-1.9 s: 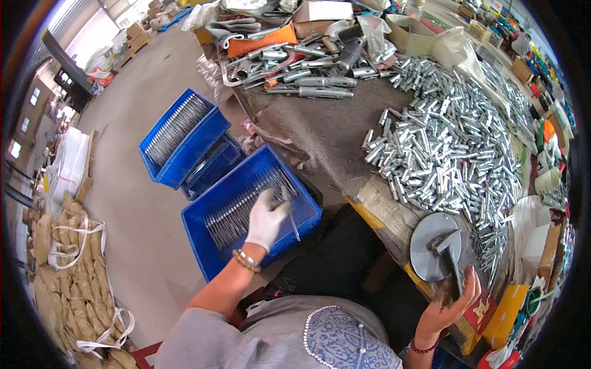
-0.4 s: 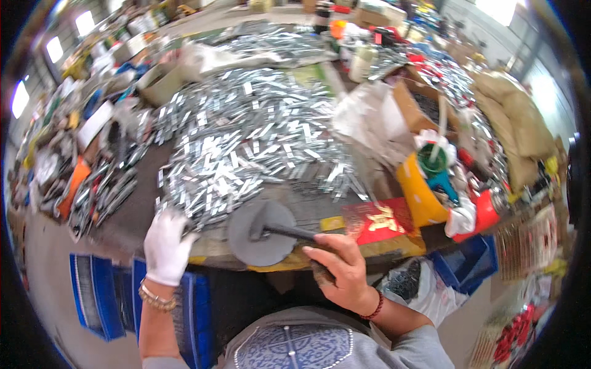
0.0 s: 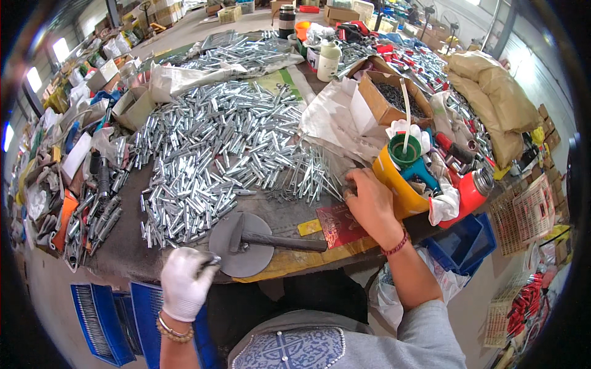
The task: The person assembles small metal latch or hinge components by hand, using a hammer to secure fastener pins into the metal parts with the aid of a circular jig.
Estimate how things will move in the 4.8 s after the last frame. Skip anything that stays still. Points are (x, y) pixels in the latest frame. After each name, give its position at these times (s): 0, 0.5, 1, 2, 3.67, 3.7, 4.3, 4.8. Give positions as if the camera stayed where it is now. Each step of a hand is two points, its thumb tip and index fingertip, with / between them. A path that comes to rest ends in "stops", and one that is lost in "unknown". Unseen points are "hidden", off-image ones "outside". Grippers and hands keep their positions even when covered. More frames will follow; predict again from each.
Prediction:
silver metal sleeve: (211, 263) (234, 260) (235, 263) (236, 268) (238, 266) stops
thin metal rod: hidden (277, 245) (253, 260) (259, 260) hidden hidden hidden (262, 254)
left hand: (213, 267)/(209, 259) (232, 269)/(227, 260) (234, 270)/(229, 262) (234, 275)/(231, 265) (236, 272)/(232, 263) stops
right hand: (348, 192)/(349, 176) (283, 254)/(274, 242) (274, 263)/(269, 258) (310, 211)/(306, 201) (254, 268)/(244, 257) (254, 268)/(245, 257) (260, 262)/(244, 254) (292, 253)/(265, 230)

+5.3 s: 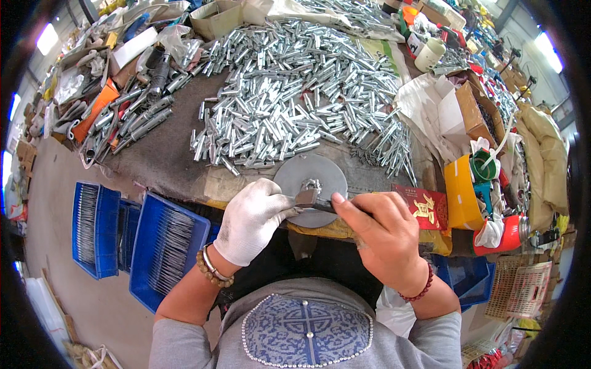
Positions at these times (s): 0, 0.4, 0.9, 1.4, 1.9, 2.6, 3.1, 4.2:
dark-handled hammer: (328, 206) (348, 205) (323, 214) (321, 216) (332, 179) (336, 177) (335, 199) (323, 201)
thin metal rod: (327, 209) (329, 209) (331, 209) (329, 202) (317, 206) (316, 209) (317, 210) (311, 210)
left hand: (287, 214)/(290, 204) (288, 215)/(289, 206) (286, 216)/(288, 204) (287, 217)/(287, 206) (286, 219)/(293, 205) (284, 215)/(290, 203) (287, 217)/(283, 208) (283, 219)/(279, 210)
right hand: (356, 225)/(337, 197) (363, 227)/(354, 198) (351, 235)/(329, 210) (349, 236)/(330, 212) (355, 201)/(339, 183) (342, 216)/(333, 202) (366, 224)/(344, 196) (352, 228)/(330, 203)

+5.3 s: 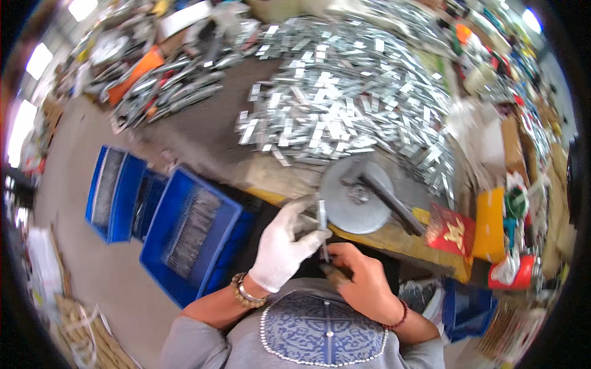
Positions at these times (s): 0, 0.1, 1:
silver metal sleeve: (322, 214) (307, 206) hidden
thin metal rod: (325, 247) (313, 247) hidden
left hand: (324, 231)/(312, 198) (309, 221)/(296, 187) (191, 215)/(181, 214)
right hand: (329, 274)/(327, 248) (345, 267)/(341, 238) (407, 225)/(418, 201)

